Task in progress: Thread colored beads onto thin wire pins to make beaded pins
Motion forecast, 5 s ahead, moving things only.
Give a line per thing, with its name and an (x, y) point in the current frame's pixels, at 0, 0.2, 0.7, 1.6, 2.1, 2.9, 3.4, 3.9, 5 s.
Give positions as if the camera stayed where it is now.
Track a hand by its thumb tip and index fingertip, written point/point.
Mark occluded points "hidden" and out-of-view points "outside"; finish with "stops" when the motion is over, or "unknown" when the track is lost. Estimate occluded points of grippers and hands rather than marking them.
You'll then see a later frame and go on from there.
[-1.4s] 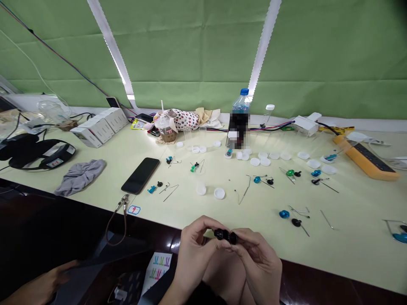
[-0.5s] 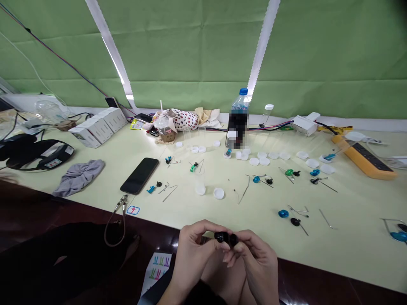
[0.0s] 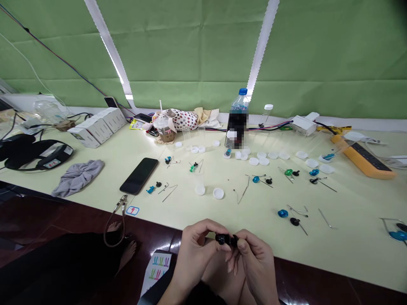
black bead assembly: (226, 240) (226, 239) (223, 235) (225, 236) (226, 237) (227, 241) (219, 236) (227, 242) (227, 238)
left hand: (228, 246)/(228, 235) (229, 245)/(226, 235) (230, 242)/(224, 230) (229, 244)/(225, 233) (230, 243)/(226, 232) (232, 248)/(227, 237) (225, 241)/(218, 231) (233, 249)/(226, 237) (233, 245)/(227, 234)
right hand: (236, 238)/(230, 254) (236, 238)/(230, 253) (234, 242)/(233, 235) (234, 241)/(230, 239) (234, 240)/(231, 241) (237, 244)/(233, 254) (240, 246)/(241, 231) (239, 251)/(237, 242) (238, 245)/(233, 238)

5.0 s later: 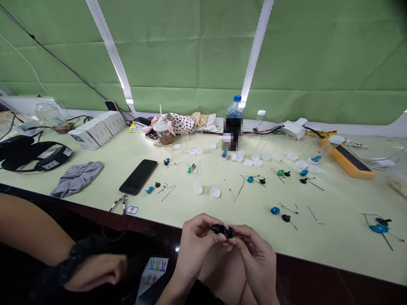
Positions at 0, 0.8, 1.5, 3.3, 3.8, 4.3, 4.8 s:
black bead assembly: (223, 230) (220, 224) (209, 214) (216, 204) stops
left hand: (227, 236)/(222, 226) (223, 229)/(220, 221) (211, 217)/(210, 213) (217, 207)/(218, 202) (217, 208)/(218, 203) (217, 210)/(216, 204) (219, 208)/(215, 201)
right hand: (232, 236)/(228, 230) (229, 229)/(225, 225) (236, 212)/(233, 207) (369, 192)/(366, 194) (336, 179)/(340, 179) unknown

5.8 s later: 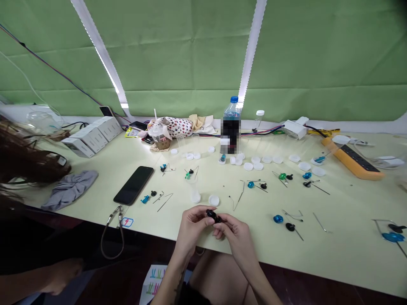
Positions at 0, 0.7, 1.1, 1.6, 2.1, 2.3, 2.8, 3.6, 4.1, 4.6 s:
right hand: (216, 222)/(212, 223) (215, 221)/(215, 213) (218, 218)/(214, 219) (253, 220)/(238, 232) (244, 233)/(244, 221) (218, 219)/(219, 208) (216, 221)/(217, 218) (216, 221)/(218, 215) (217, 220)/(218, 218) (218, 219)/(217, 219)

